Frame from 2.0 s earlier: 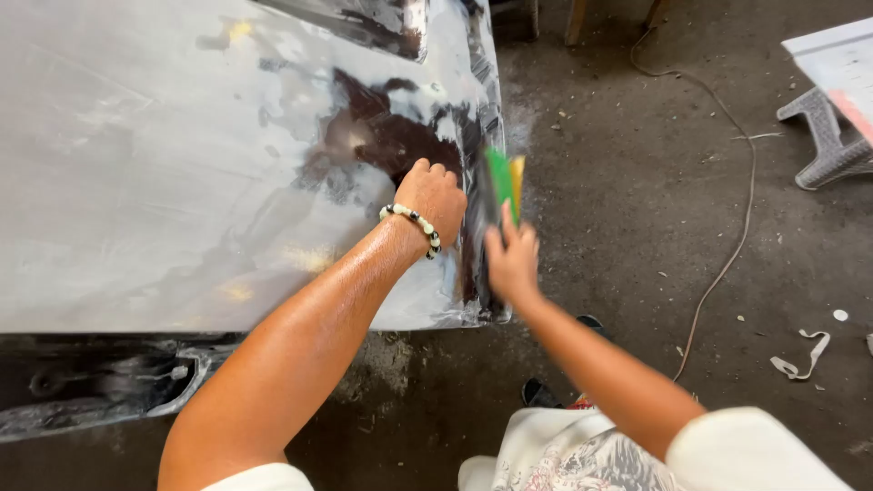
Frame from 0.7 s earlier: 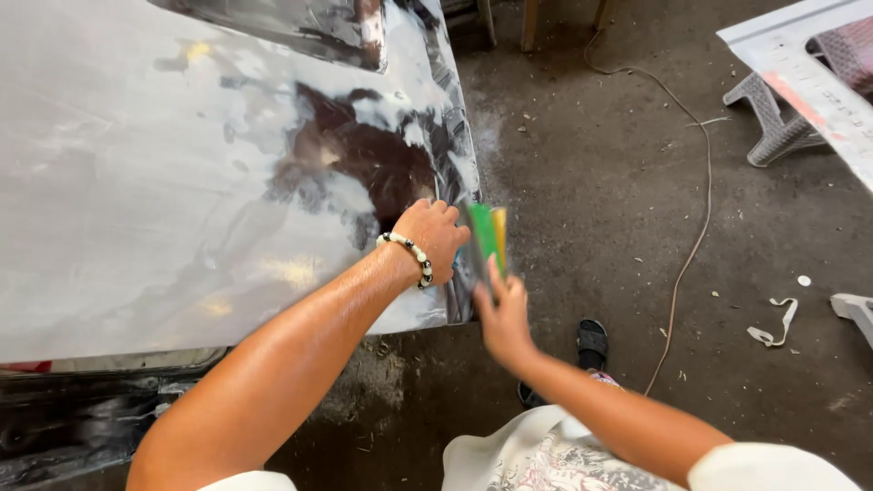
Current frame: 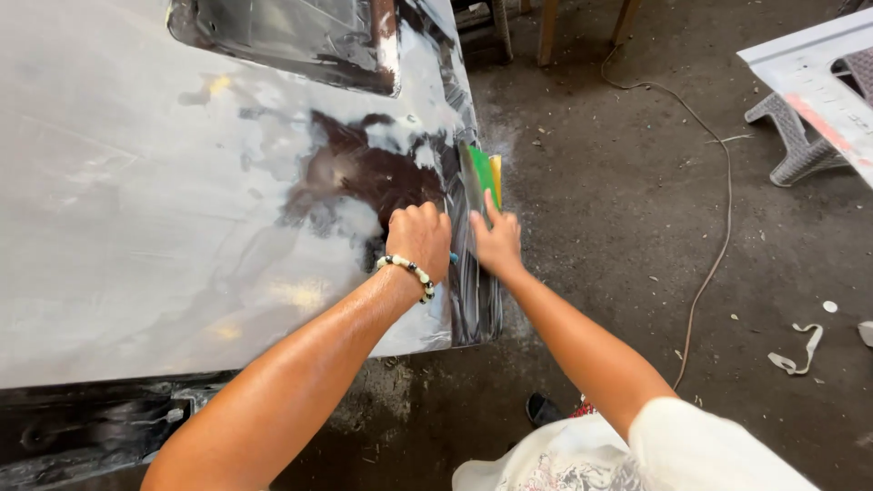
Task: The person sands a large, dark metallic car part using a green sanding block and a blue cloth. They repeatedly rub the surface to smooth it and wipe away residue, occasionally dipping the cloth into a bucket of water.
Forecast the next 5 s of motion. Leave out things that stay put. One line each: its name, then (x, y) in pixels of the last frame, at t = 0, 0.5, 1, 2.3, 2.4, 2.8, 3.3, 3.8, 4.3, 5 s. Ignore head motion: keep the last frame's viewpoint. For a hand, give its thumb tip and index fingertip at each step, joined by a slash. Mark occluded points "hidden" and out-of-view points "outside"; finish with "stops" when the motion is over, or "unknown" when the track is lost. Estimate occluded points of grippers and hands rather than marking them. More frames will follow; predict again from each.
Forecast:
green sanding block with sandpaper: (482, 191) (468, 125) (478, 144) (472, 155) (467, 162) (473, 154) (466, 133) (478, 158) (490, 174) (478, 229)
left hand: (437, 242)/(430, 229) (431, 243)/(427, 234) (437, 253)/(437, 233) (439, 255)/(437, 218) (439, 255)/(437, 219) (441, 252)/(440, 214) (442, 256)/(441, 219) (440, 251)/(440, 217) (442, 259)/(440, 227) (447, 250)/(443, 218)
right hand: (471, 218)/(487, 193) (456, 159)/(469, 133) (466, 168)/(480, 145) (468, 187)/(480, 161) (460, 191)/(471, 163) (464, 187)/(475, 160) (456, 165)/(467, 138) (470, 188)/(481, 161) (480, 201)/(493, 176) (470, 269)/(480, 237)

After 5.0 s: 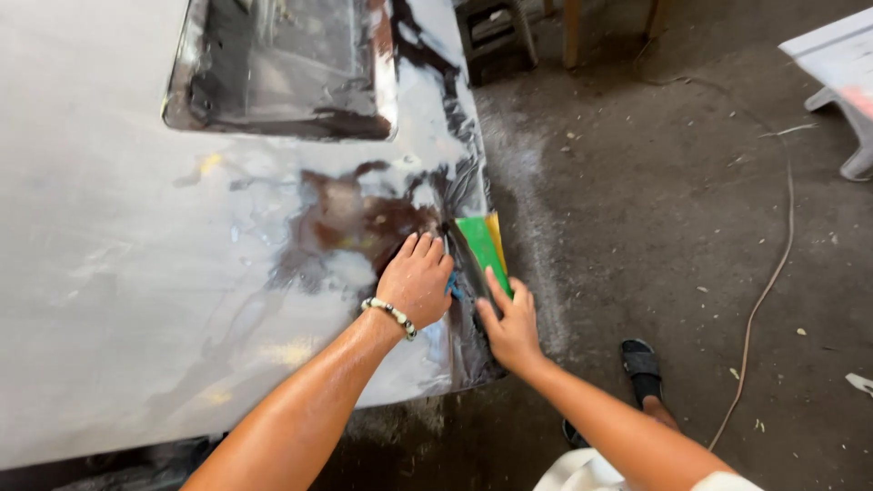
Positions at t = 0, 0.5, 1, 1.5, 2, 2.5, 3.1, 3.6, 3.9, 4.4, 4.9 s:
green sanding block with sandpaper: (482, 263) (486, 240) (483, 190) (484, 162) (485, 171) (532, 220) (525, 244) (520, 268) (534, 256) (545, 247) (536, 253)
blue cloth: (454, 291) (452, 288) (450, 292) (448, 298) hidden hidden hidden (511, 291) (509, 278) (521, 268) (512, 276)
left hand: (446, 294)/(440, 262) (447, 296)/(441, 263) (445, 299)/(440, 267) (444, 306)/(440, 270) (452, 264)/(445, 252) (458, 186)/(448, 189) (473, 308)/(464, 306) (515, 308)/(499, 278) (478, 281)/(457, 239) (508, 352)/(482, 295) (488, 325)/(463, 273)
right hand: (476, 304)/(483, 271) (484, 278)/(492, 245) (477, 216)/(488, 191) (471, 184)/(485, 160) (474, 188)/(486, 165) (528, 225)/(533, 210) (526, 250)/(529, 231) (536, 271)/(508, 279) (550, 259)/(522, 264) (562, 248)/(534, 254) (553, 254)/(527, 259)

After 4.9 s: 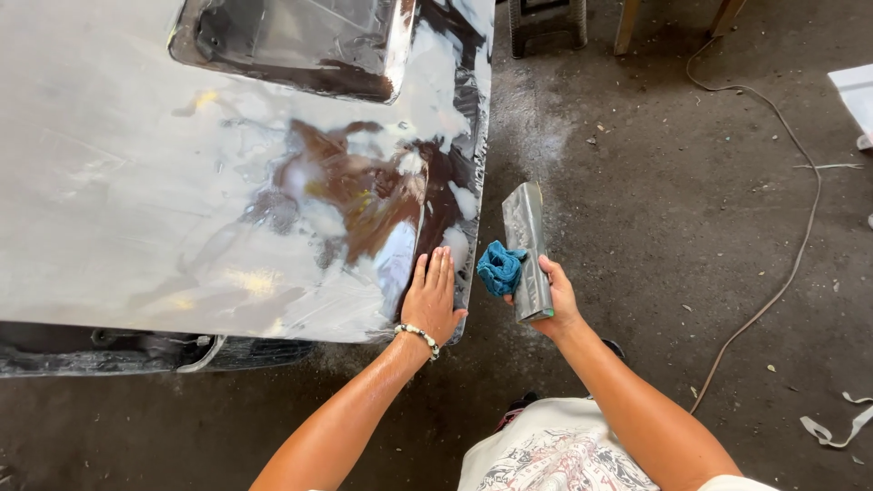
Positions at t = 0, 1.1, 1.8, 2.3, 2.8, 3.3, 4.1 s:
green sanding block with sandpaper: (528, 251) (533, 246) (529, 232) (528, 232) (534, 244) (503, 251) (492, 245)
blue cloth: (499, 269) (505, 262) (503, 248) (502, 248) (508, 259) (473, 276) hidden
left hand: (465, 310)/(451, 255) (477, 296)/(474, 247) (481, 241)/(479, 201) (464, 317)/(467, 269) (479, 290)/(482, 242) (458, 273)/(468, 261) (445, 285)/(455, 263)
right hand: (544, 256)/(518, 255) (548, 249)/(521, 250) (543, 234)/(519, 237) (543, 234)/(519, 236) (549, 248)/(526, 247) (507, 263)/(496, 251) (477, 257)/(493, 230)

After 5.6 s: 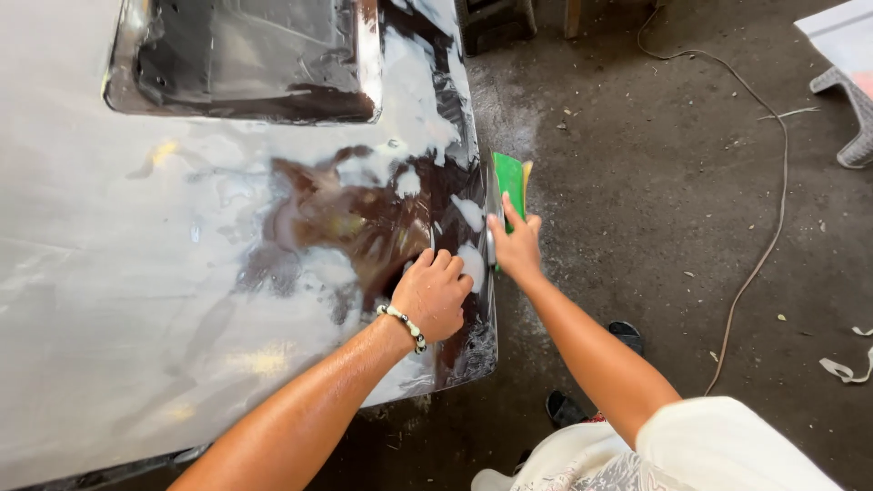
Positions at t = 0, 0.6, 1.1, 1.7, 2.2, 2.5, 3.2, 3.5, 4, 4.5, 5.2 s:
green sanding block with sandpaper: (507, 202) (484, 243) (483, 193) (472, 227) (467, 224) (473, 235) (482, 190) (484, 186) (491, 191) (469, 224) (500, 198)
left hand: (455, 307)/(454, 291) (457, 310)/(446, 246) (451, 314)/(439, 246) (446, 311)/(436, 245) (445, 313)/(438, 244) (446, 316)/(437, 245) (445, 314)/(436, 247) (450, 316)/(440, 246) (451, 319)/(441, 248) (447, 314)/(438, 245) (454, 319)/(445, 245)
right hand: (487, 221)/(501, 196) (473, 276)/(485, 241) (468, 215)/(486, 185) (462, 254)/(476, 220) (457, 257)/(467, 221) (461, 259)/(476, 224) (465, 207)/(483, 179) (465, 215)/(480, 185) (473, 205)/(492, 177) (462, 249)/(477, 215) (476, 223)/(493, 194)

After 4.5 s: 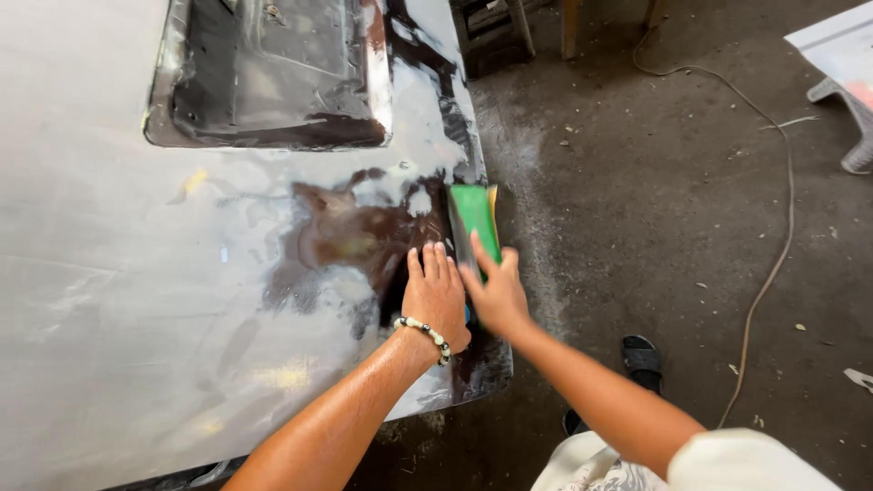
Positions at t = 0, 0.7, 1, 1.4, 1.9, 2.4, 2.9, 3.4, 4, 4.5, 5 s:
green sanding block with sandpaper: (473, 235) (502, 209) (494, 209) (493, 217) (502, 226) (502, 261) (509, 260) (494, 230) (515, 197) (551, 220) (567, 221)
blue cloth: (468, 314) (468, 311) (464, 304) (464, 305) (464, 306) (468, 308) (471, 301) (471, 303) (471, 299) (547, 251) (547, 266)
left hand: (457, 321)/(445, 255) (464, 326)/(452, 254) (464, 325)/(451, 244) (464, 325)/(451, 238) (464, 326)/(453, 240) (465, 323)/(457, 240) (468, 323)/(459, 245) (469, 325)/(463, 244) (473, 326)/(463, 252) (551, 257)/(532, 216) (535, 370)/(509, 304)
right hand: (467, 259)/(481, 226) (480, 233)/(495, 205) (473, 238)/(487, 209) (476, 248)/(490, 220) (484, 250)/(498, 221) (491, 285)/(504, 254) (496, 290)/(509, 258) (485, 255)/(496, 225) (502, 215)/(517, 190) (573, 224)/(533, 230) (590, 219)/(550, 229)

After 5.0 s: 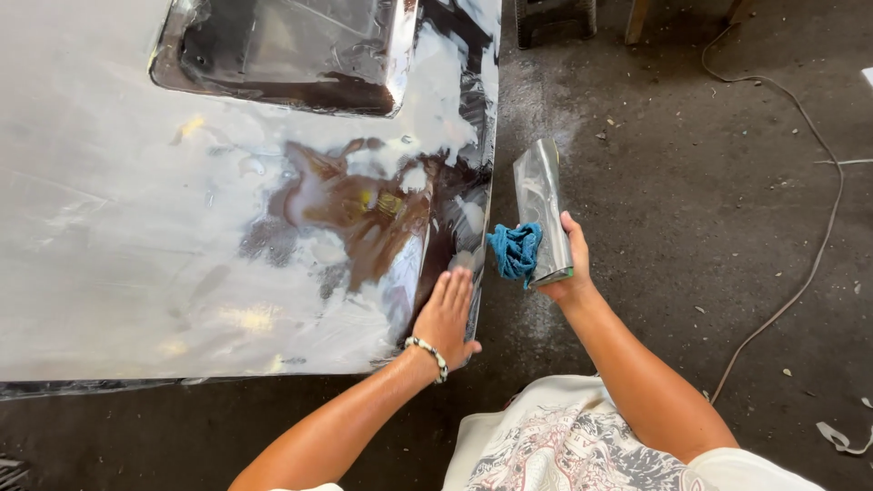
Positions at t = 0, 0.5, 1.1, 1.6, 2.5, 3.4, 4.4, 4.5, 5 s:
green sanding block with sandpaper: (543, 211) (543, 214) (546, 219) (540, 214) (529, 211) (465, 180) (474, 203) (481, 185) (466, 202)
blue cloth: (514, 251) (514, 253) (518, 259) (517, 252) (508, 253) (424, 243) (435, 269) (432, 267) hidden
left hand: (479, 345)/(470, 281) (485, 328)/(475, 268) (481, 316)/(472, 259) (471, 308)/(452, 255) (481, 295)/(457, 232) (404, 251)/(400, 244) (414, 267)/(412, 262) (414, 265)/(412, 260) (417, 262)/(415, 254)
right hand: (565, 214)/(526, 216) (566, 214)/(527, 216) (568, 218)/(530, 219) (562, 208)/(526, 214) (550, 208)/(515, 216) (454, 202)/(472, 173) (455, 229)/(471, 198) (461, 210)/(480, 182) (447, 231)/(467, 200)

